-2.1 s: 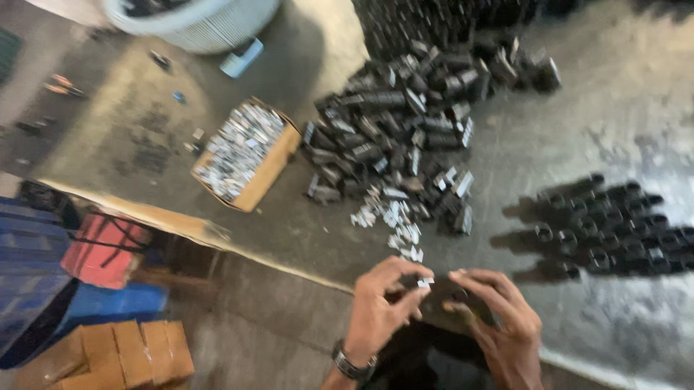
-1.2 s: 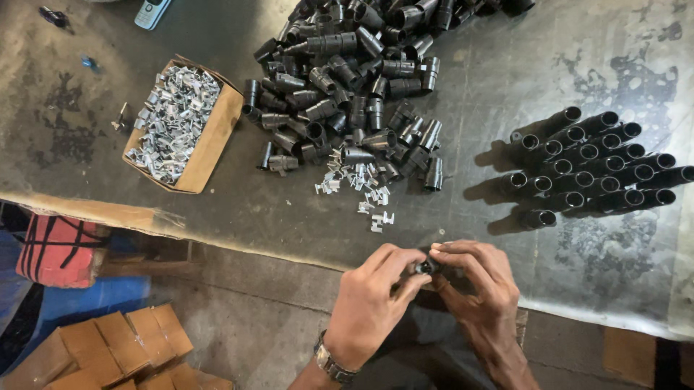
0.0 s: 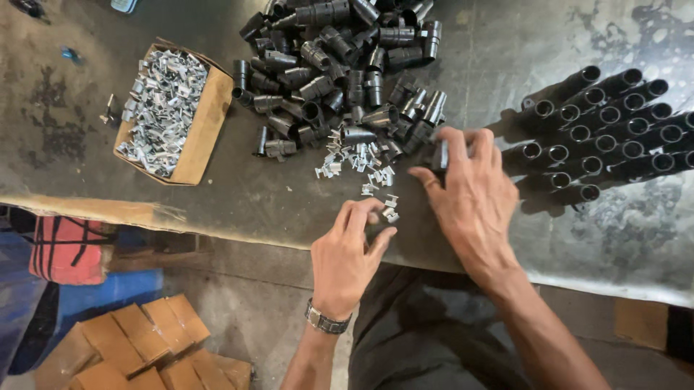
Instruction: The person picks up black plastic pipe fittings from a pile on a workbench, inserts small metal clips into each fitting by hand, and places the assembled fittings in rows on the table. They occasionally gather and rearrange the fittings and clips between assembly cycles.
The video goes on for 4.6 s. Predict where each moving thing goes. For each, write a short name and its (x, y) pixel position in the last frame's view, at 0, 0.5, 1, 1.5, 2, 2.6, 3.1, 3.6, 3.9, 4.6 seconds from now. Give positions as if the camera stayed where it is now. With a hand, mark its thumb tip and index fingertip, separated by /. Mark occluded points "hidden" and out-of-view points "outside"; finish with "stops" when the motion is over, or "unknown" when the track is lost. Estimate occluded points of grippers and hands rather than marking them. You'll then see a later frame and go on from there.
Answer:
black plastic pipe fitting: (440, 156) (467, 210) (483, 229) (458, 241) (466, 274) (474, 314) (471, 309) (505, 301) (635, 230) (620, 185)
small metal clip: (374, 216) (397, 215) (422, 215) (446, 239) (425, 274) (451, 303) (464, 308) hidden hidden hidden
small metal clip: hidden hidden hidden hidden (410, 226) (410, 226) (410, 226) (410, 226) (410, 226) (389, 236)
left hand: (394, 233)/(382, 209) (418, 230)/(411, 216) (426, 223)/(418, 210) (445, 251)/(436, 235) (424, 281)/(416, 263) (449, 312)/(445, 290) (460, 320)/(457, 297) (479, 322)/(461, 267) (413, 248)/(401, 223) (396, 241)/(387, 234)
right hand: (415, 174)/(446, 135) (449, 220)/(473, 195) (456, 234)/(478, 213) (468, 251)/(463, 236) (451, 297)/(469, 277) (474, 332)/(471, 306) (467, 322)/(477, 295) (492, 297)/(514, 277) (590, 229)/(636, 226) (441, 172)/(423, 143)

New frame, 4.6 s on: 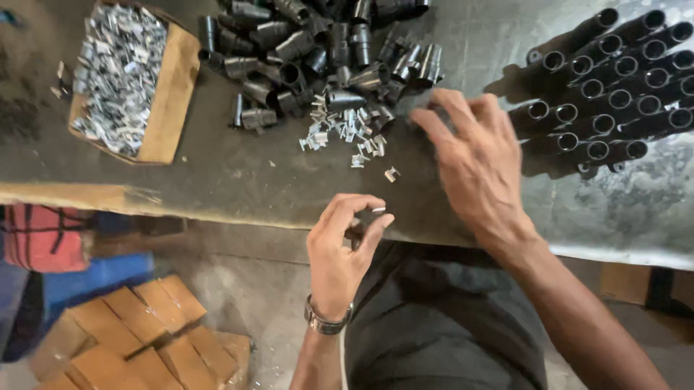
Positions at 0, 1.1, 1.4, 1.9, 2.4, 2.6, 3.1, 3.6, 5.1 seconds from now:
black plastic pipe fitting: (414, 105) (450, 248) (581, 226) (594, 159) stops
black plastic pipe fitting: hidden (383, 116) (383, 116) (383, 116) (405, 139) (439, 198) (447, 240) (448, 245) (645, 136)
black plastic pipe fitting: hidden (429, 65) (429, 65) (429, 65) (429, 65) (429, 65) (429, 65) (429, 65) (427, 148)
small metal clip: (378, 210) (441, 251) hidden hidden hidden hidden hidden hidden hidden
small metal clip: (391, 174) (391, 174) (391, 174) (397, 192) (372, 210) (387, 216) (426, 241) (445, 247) hidden
small metal clip: hidden hidden hidden hidden (388, 157) (388, 157) (388, 157) (388, 157) (374, 189)
left hand: (386, 215)/(376, 208) (449, 264)/(442, 232) (434, 245)/(415, 195) (402, 195)/(397, 185) (385, 211)/(373, 200) (397, 223)/(384, 203) (431, 255)/(417, 224) (448, 261)/(443, 231) (383, 198)/(364, 194)
right hand: (433, 139)/(414, 106) (459, 257)/(460, 229) (541, 220)/(569, 198) (541, 204)/(604, 204) (398, 152)/(404, 122) (456, 217)/(450, 186) (450, 260)/(461, 232) (455, 257)/(463, 236) (434, 166)/(430, 134)

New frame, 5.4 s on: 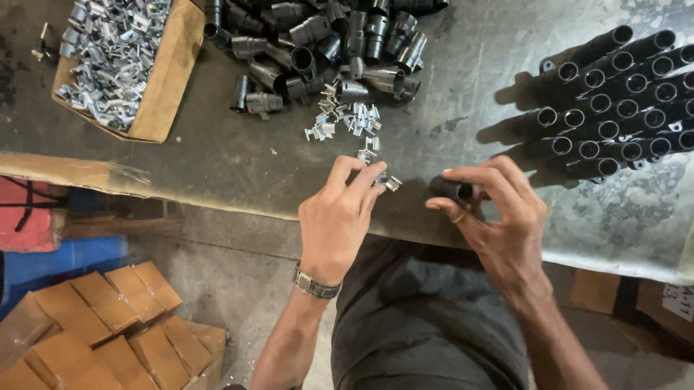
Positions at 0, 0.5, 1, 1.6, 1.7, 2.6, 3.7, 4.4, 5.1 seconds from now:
black plastic pipe fitting: (453, 190) (429, 209) (441, 229) (513, 233) (566, 237) (590, 176) stops
black plastic pipe fitting: hidden hidden hidden hidden hidden hidden (452, 183) (443, 215) (471, 217)
small metal clip: (382, 179) (393, 214) (425, 237) hidden hidden hidden hidden hidden hidden
small metal clip: (394, 183) (394, 183) (394, 183) (394, 183) (394, 183) (394, 183) (376, 198) (442, 210) (478, 219)
left hand: (383, 187)/(381, 167) (397, 225)/(386, 204) (424, 248)/(424, 227) (434, 244)/(419, 192) (420, 233)/(409, 191) (396, 200)/(387, 171) (383, 194)/(385, 183) (435, 227)/(431, 205) (463, 237)/(461, 201)
right hand: (430, 207)/(449, 175) (432, 220)/(438, 186) (431, 242)/(447, 210) (480, 232)/(512, 214) (523, 219)/(557, 208) (569, 194)/(602, 209) (444, 199)/(460, 165) (446, 230)/(457, 207) (468, 230)/(489, 218)

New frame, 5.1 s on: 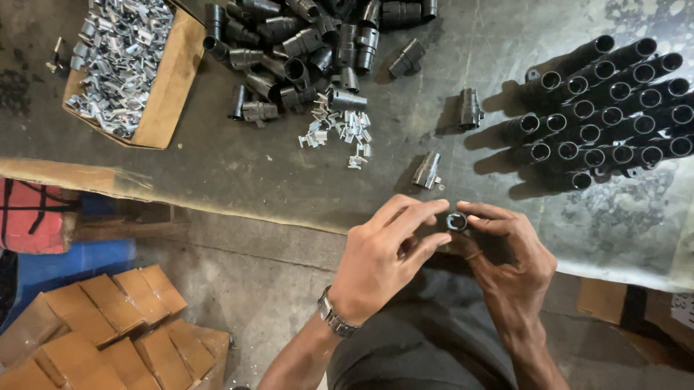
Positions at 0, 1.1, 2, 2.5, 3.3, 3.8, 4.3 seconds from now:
black plastic pipe fitting: (457, 222) (518, 181) (572, 238) (547, 229) (476, 257) (447, 238) (442, 236)
black plastic pipe fitting: (427, 170) (427, 170) (538, 186) (531, 197) (542, 181) stops
small metal clip: hidden hidden hidden hidden (360, 162) (378, 173) (412, 218)
left hand: (446, 241)/(444, 205) (418, 193)/(408, 162) (536, 213)/(518, 192) (521, 215)/(510, 195) (363, 171)/(357, 152) (380, 178)/(370, 168) (407, 233)/(403, 215)
right hand: (454, 235)/(474, 223) (493, 211)/(513, 212) (548, 246)/(569, 222) (528, 237)/(547, 214) (456, 271)/(473, 237) (437, 248)/(445, 212) (432, 250)/(447, 217)

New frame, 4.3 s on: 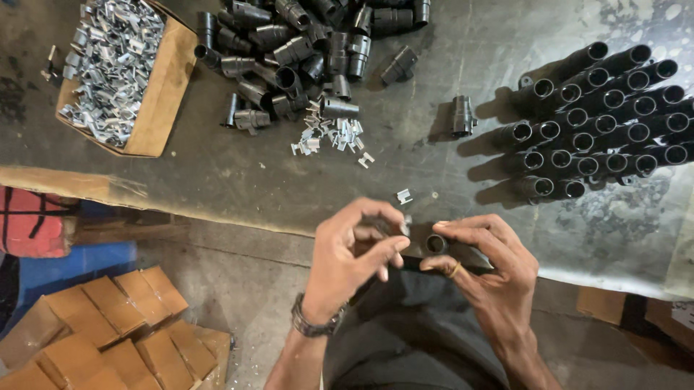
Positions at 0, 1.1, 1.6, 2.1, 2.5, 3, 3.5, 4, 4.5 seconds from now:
black plastic pipe fitting: (436, 244) (462, 244) (458, 248) (473, 254) (469, 254) (459, 259) (556, 257) (606, 202) (606, 202)
black plastic pipe fitting: (463, 116) (463, 116) (463, 116) (463, 116) (463, 116) (463, 116) (463, 116) (463, 116) (409, 185)
small metal clip: (406, 225) (445, 213) (452, 207) (459, 214) (428, 249) (453, 261) hidden hidden hidden
small metal clip: (404, 196) (404, 196) (404, 196) (404, 196) (404, 196) (404, 196) (404, 196) (402, 214) (366, 222)
left hand: (401, 241)/(397, 222) (440, 228)/(447, 203) (426, 236)/(427, 221) (461, 222)/(462, 212) (445, 249)/(431, 239) (456, 275)/(450, 251) (448, 258)/(441, 223) (407, 216)/(401, 203) (377, 229)/(368, 210)
right hand: (427, 258)/(442, 224) (455, 258)/(468, 227) (454, 259)/(465, 231) (464, 265)/(479, 235) (457, 266)/(475, 236) (457, 270)/(468, 240) (519, 252)/(549, 240) (492, 228)/(531, 206) (412, 203)/(414, 172)

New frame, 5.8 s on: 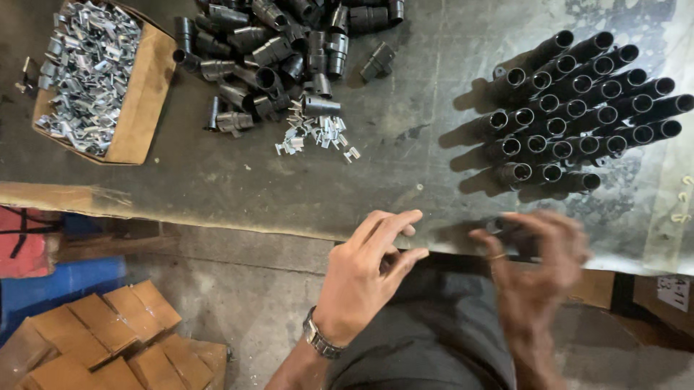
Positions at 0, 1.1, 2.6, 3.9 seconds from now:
black plastic pipe fitting: (520, 238) (559, 202) stops
black plastic pipe fitting: hidden (393, 82) (428, 230) (481, 179)
black plastic pipe fitting: (322, 106) (357, 115) stops
small metal clip: hidden (326, 178) (420, 237) hidden
left hand: (423, 253)/(417, 214) (337, 196)/(326, 168) (423, 248)/(412, 225) (466, 215)/(441, 137)
right hand: (476, 232)/(516, 216) (398, 112)/(364, 76) (428, 242)/(442, 215) (508, 213)/(658, 173)

